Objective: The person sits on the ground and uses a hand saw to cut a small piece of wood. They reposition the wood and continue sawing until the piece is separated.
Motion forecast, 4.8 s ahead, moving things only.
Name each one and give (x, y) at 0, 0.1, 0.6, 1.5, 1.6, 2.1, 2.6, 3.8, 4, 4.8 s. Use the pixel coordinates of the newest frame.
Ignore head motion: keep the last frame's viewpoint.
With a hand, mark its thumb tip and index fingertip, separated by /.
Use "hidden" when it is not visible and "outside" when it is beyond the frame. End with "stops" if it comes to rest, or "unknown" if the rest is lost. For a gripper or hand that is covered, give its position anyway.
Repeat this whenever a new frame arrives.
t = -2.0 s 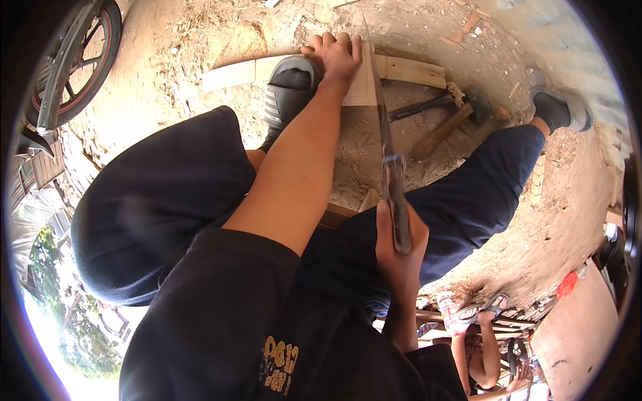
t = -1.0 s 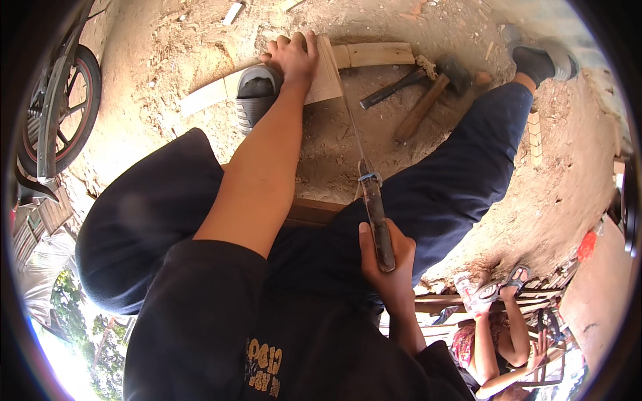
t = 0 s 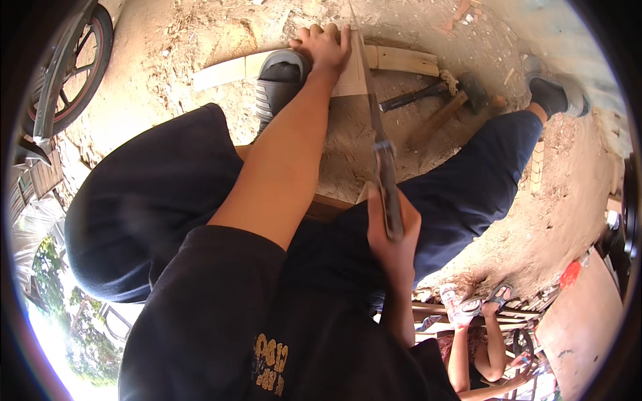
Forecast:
hand saw: (378, 130) (388, 160) (377, 112) (376, 114) (378, 114) (359, 120) (357, 118) (346, 106) (345, 107) (348, 146)
square wooden board: (346, 74) (348, 73) (345, 68) (338, 67) (339, 66) (325, 63) (323, 58) (324, 52) stops
left hand: (347, 27)/(333, 30) (349, 28)/(337, 32) (347, 26)/(335, 28) (348, 27)/(335, 26) (349, 28)/(335, 27) (330, 19)/(311, 14) (323, 42)/(328, 25) (330, 3)/(314, 18) outside/(314, 16) (321, 2)/(315, 14)
right hand: (376, 202)/(379, 212) (381, 213)/(384, 225) (375, 182)/(378, 195) (370, 169)/(373, 187) (369, 172)/(373, 189) (348, 174)/(351, 190) (349, 173)/(352, 189) (342, 168)/(347, 183) (337, 178)/(341, 190) (339, 210)/(343, 221)

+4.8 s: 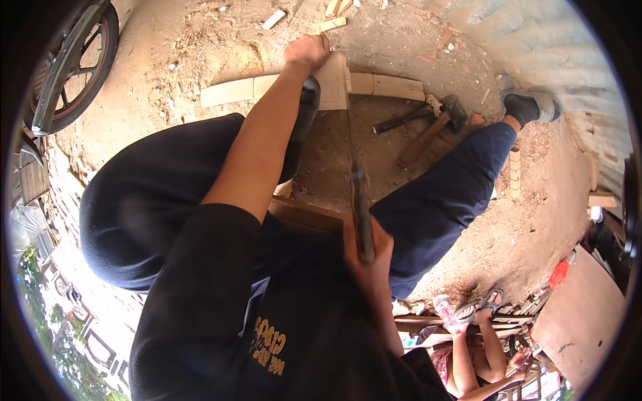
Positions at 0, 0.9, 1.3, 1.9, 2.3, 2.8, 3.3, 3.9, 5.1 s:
hand saw: (356, 162) (356, 150) (360, 142) (359, 142) (358, 142) (360, 141) (358, 146) (359, 141) (359, 169)
square wooden board: (325, 82) (324, 80) (319, 77) (318, 77) (322, 83) (329, 82) (330, 77) (327, 73) (324, 68)
left hand: (326, 36)/(317, 47) (326, 33)/(316, 44) (334, 44)/(324, 46) (327, 65)/(323, 56) (328, 81)/(323, 56) (325, 92)/(323, 48) (320, 78)/(323, 47) (321, 76)/(317, 45) (327, 78)/(312, 50)
right hand: (350, 219)/(352, 230) (349, 207)/(352, 213) (354, 195)/(355, 207) (356, 197)/(357, 207) (356, 198)/(356, 209) (358, 194)/(358, 208) (351, 195)/(352, 207) (348, 190)/(349, 204) (351, 219)/(352, 227)

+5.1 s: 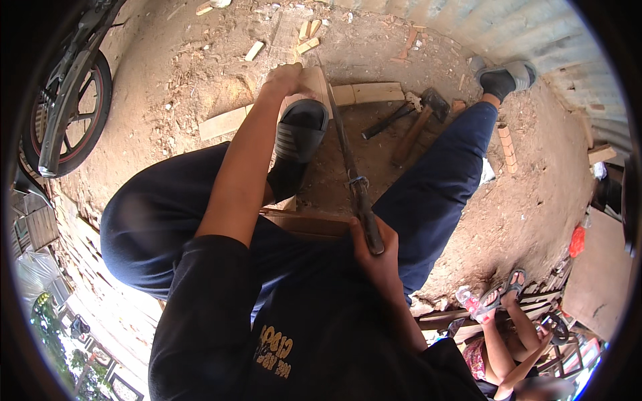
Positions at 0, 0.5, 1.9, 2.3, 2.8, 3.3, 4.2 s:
hand saw: (351, 167) (353, 148) (352, 139) (344, 124) (348, 121) (392, 128) (393, 130)
square wooden board: (308, 88) (314, 95) (316, 96) (307, 96) (302, 105) (308, 107) (302, 87)
left hand: (312, 97)/(295, 74) (314, 98)/(302, 74) (317, 103)/(306, 78) (312, 97)/(295, 74) (307, 97)/(298, 77) (317, 98)/(309, 81) (306, 60)/(289, 58)
right hand: (352, 215)/(355, 222) (356, 202)/(358, 210) (350, 187)/(353, 201) (346, 170)/(352, 183) (354, 171)/(356, 186) (395, 169)/(397, 184) (398, 170)/(397, 181)

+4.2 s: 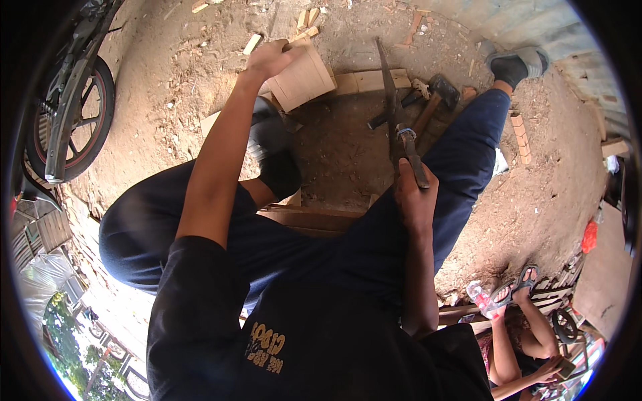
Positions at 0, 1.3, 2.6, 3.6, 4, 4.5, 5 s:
hand saw: (397, 118) (428, 100) (399, 96) stops
square wooden board: (300, 77) (285, 125) (203, 58) (231, 67) (236, 54) (231, 54) (245, 60)
long wooden plank: (345, 83) (345, 83) (291, 83) (288, 104) stops
scored wooden block: hidden (309, 87) (309, 87) (309, 87) (283, 31) (285, 61) (280, 89)
left hand: (301, 49)/(285, 49) (311, 93)/(294, 70) (186, 24)/(183, 47) (213, 36)/(206, 58) (212, 25)/(207, 47) (208, 26)/(204, 47) (233, 25)/(221, 45)
right hand: (402, 163)/(401, 174) (405, 143)/(417, 139) (355, 92)/(358, 68) (290, 79)/(320, 64) (285, 60)/(300, 51) (278, 78)/(290, 70) (274, 108)/(282, 97)

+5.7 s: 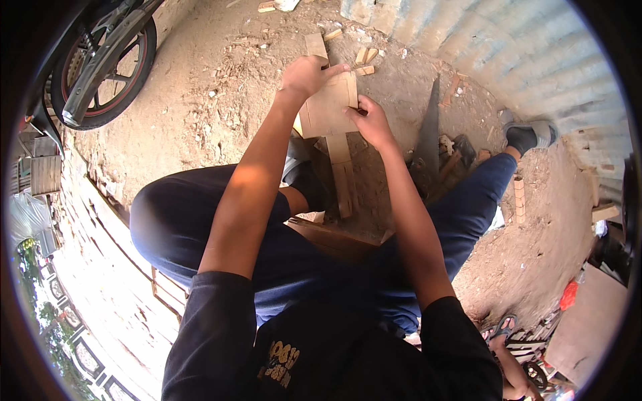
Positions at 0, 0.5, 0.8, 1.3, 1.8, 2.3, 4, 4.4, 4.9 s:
square wooden board: (328, 104) (331, 124) (327, 128) (332, 136) (338, 141) (336, 142) (336, 142) (327, 139) (336, 138)
left hand: (350, 73)/(321, 78) (332, 119)/(321, 92) (343, 120)/(330, 87) (342, 97)/(322, 78) (336, 104)/(329, 85) (350, 110)/(331, 93) (330, 141)/(340, 102) (326, 139)/(337, 103) (313, 91)/(300, 95)
right hand: (345, 110)/(348, 99) (343, 128)/(351, 121) (343, 131)/(350, 125) (348, 143)/(357, 131) (350, 147)/(357, 135) (351, 147)/(356, 137) (587, 278)/(583, 262) (461, 203)/(464, 189) (378, 128)/(378, 129)

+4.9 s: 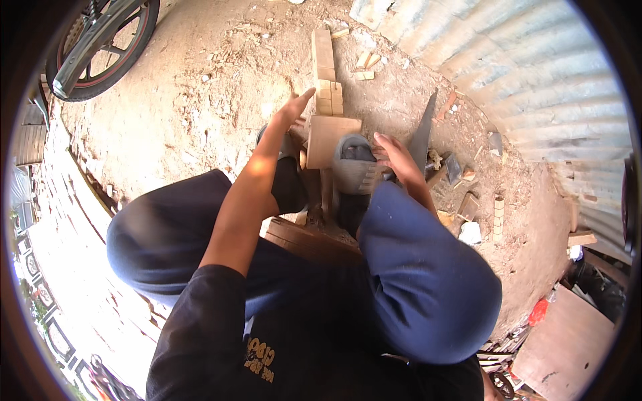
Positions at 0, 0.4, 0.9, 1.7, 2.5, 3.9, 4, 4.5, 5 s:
square wooden board: (330, 140) (343, 144) (340, 151) (347, 149) (362, 133) (356, 138) (353, 140) (350, 146) (358, 133)
scored wooden block: (329, 98) (329, 98) (344, 94) (361, 98) (357, 93) (351, 97) (350, 97) (350, 104) (354, 89)
left hand: (315, 89)/(300, 91) (318, 106)/(318, 121) (335, 99)/(328, 97) (349, 114)/(336, 111) (355, 102)/(343, 82) (360, 92)/(338, 78) (360, 94)/(341, 80) (356, 102)/(339, 85) (359, 85)/(347, 70)
right hand: (374, 137)/(374, 136) (373, 116)/(370, 122) (338, 119)/(342, 111) (355, 125)/(368, 118) (384, 125)/(379, 118) (370, 134)/(369, 126) (369, 134)/(368, 127) (368, 141)/(366, 133) (377, 130)/(375, 124)

